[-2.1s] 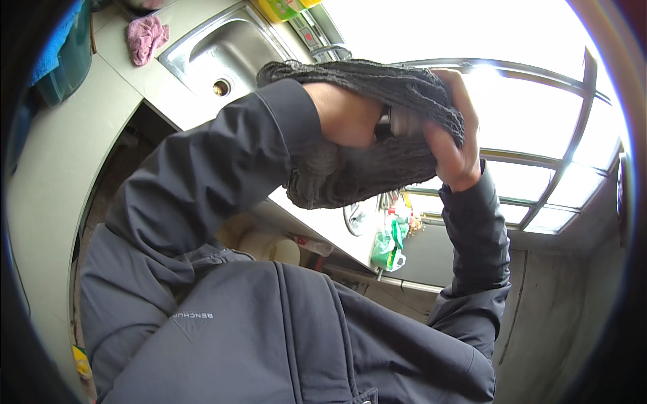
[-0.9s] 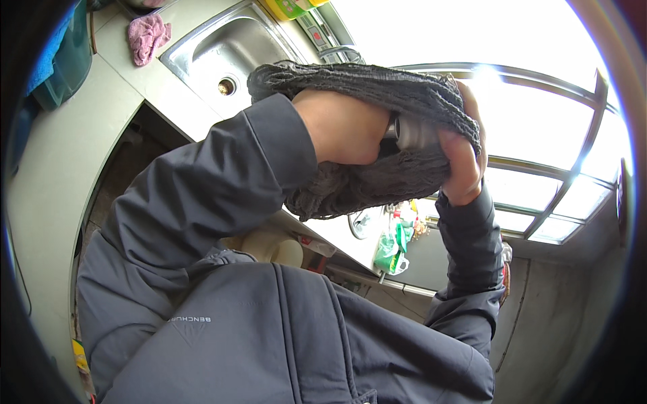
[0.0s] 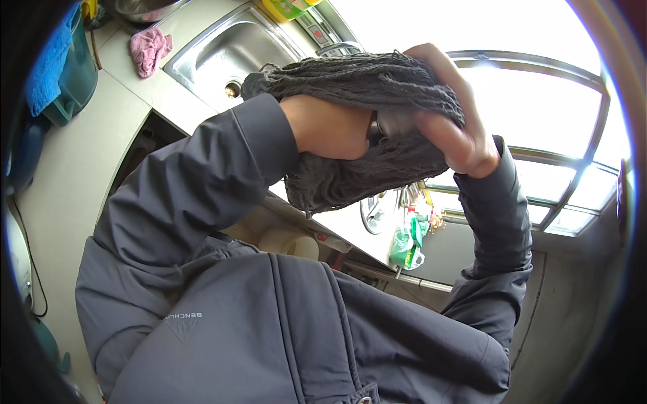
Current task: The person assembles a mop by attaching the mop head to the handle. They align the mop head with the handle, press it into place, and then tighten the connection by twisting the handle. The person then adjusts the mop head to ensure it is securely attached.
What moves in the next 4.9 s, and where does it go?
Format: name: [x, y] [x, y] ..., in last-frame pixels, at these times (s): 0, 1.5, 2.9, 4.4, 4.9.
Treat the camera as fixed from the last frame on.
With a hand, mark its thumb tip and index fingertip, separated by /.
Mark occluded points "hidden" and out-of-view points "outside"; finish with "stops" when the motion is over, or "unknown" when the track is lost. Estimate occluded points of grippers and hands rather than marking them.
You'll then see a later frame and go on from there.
gray string mop head: [389, 146] [387, 147] [382, 180] [337, 166] [354, 156]
metal mop handle with blue grip: [374, 127] [374, 129] [369, 156] [334, 134] [308, 98]
left hand: [365, 128]/[387, 107] [358, 138]/[363, 124] [355, 172]/[344, 163] [340, 163]/[331, 143] [319, 126]/[303, 117]
right hand: [423, 118]/[400, 66] [434, 104]/[398, 60] [441, 155]/[410, 130] [388, 141]/[371, 127] [389, 134]/[365, 114]

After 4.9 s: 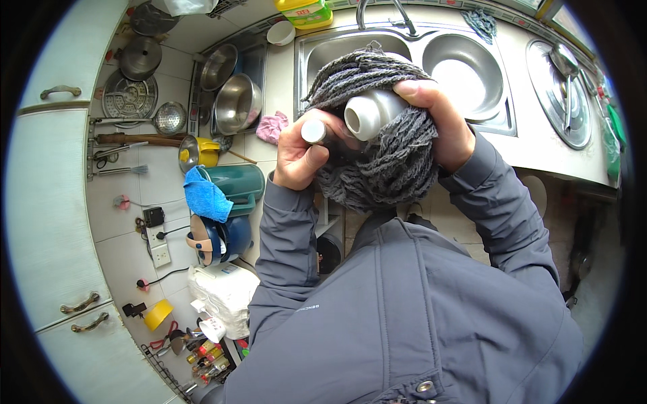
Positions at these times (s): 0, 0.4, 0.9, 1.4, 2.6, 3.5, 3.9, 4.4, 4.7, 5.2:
gray string mop head: [389, 136] [385, 130] [390, 132] [393, 133] [389, 124] [386, 115] [361, 136] [374, 129] [372, 133] [359, 135]
metal mop handle with blue grip: [315, 133] [315, 134] [326, 133] [331, 129] [335, 125] [354, 118] [373, 109] [388, 96] [349, 160] [345, 159]
left hand: [324, 154]/[343, 132] [333, 150]/[336, 118] [349, 140]/[335, 108] [354, 144]/[339, 109] [355, 142]/[348, 113] [370, 136]/[356, 120] [380, 129]/[363, 114] [386, 119]/[373, 106] [386, 117]/[378, 102] [371, 114]/[367, 105]
right hand: [406, 82]/[370, 90] [404, 80]/[369, 70] [416, 78]/[375, 79] [422, 82]/[387, 80] [408, 68]/[384, 72] [386, 62]/[365, 22] [345, 93]/[310, 43] [329, 80]/[325, 37] [316, 81]/[306, 38] [295, 85]/[287, 45]

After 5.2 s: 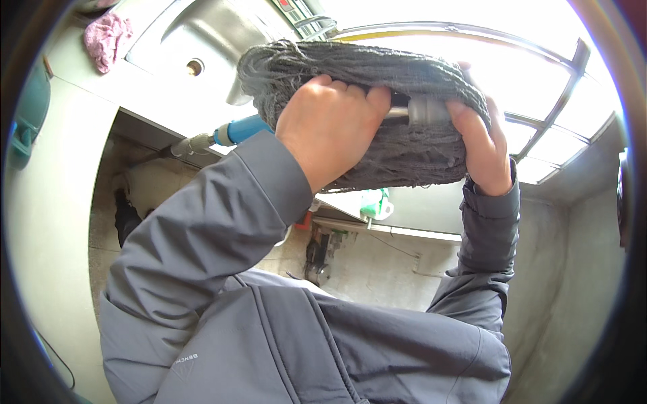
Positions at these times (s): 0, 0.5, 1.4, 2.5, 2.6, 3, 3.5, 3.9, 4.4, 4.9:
gray string mop head: [394, 133] [394, 143] [390, 149] [389, 163] [391, 174] [370, 132] [379, 146] [381, 152] [395, 194] [391, 185]
metal mop handle with blue grip: [253, 127] [261, 128] [261, 132] [247, 144] [246, 151] [243, 164] [233, 162] [236, 168] [255, 171] [265, 165]
left hand: [362, 114]/[366, 106] [361, 126]/[369, 117] [356, 137]/[371, 130] [349, 155]/[351, 152] [346, 166]/[347, 166] [382, 158]/[386, 142] [360, 177]/[361, 155] [366, 178]/[370, 152] [366, 176]/[365, 167] [370, 165]/[376, 159]
right hand: [453, 101]/[443, 64] [452, 101]/[436, 87] [445, 127]/[436, 87] [442, 150]/[438, 102] [446, 166]/[441, 109] [459, 184]/[459, 117] [449, 183]/[438, 108] [442, 177]/[444, 116] [443, 167]/[441, 135] [436, 169]/[436, 131]

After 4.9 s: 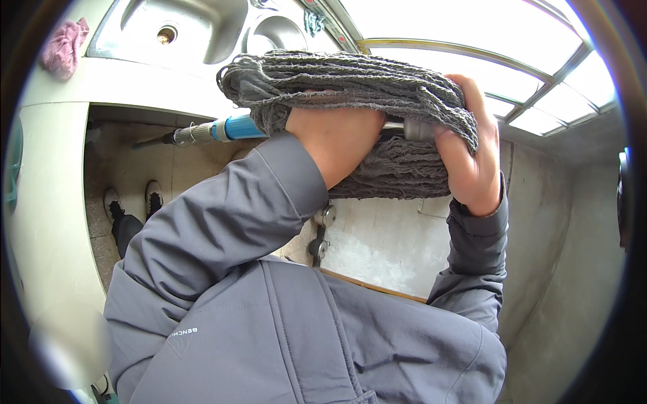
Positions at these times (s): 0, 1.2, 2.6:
gray string mop head: [389, 141] [372, 115] [382, 144]
metal mop handle with blue grip: [248, 126] [248, 132] [242, 143]
left hand: [365, 116]/[371, 109] [369, 125]/[369, 113] [372, 141]/[387, 120]
right hand: [441, 125]/[440, 81] [443, 144]/[432, 92] [434, 158]/[444, 106]

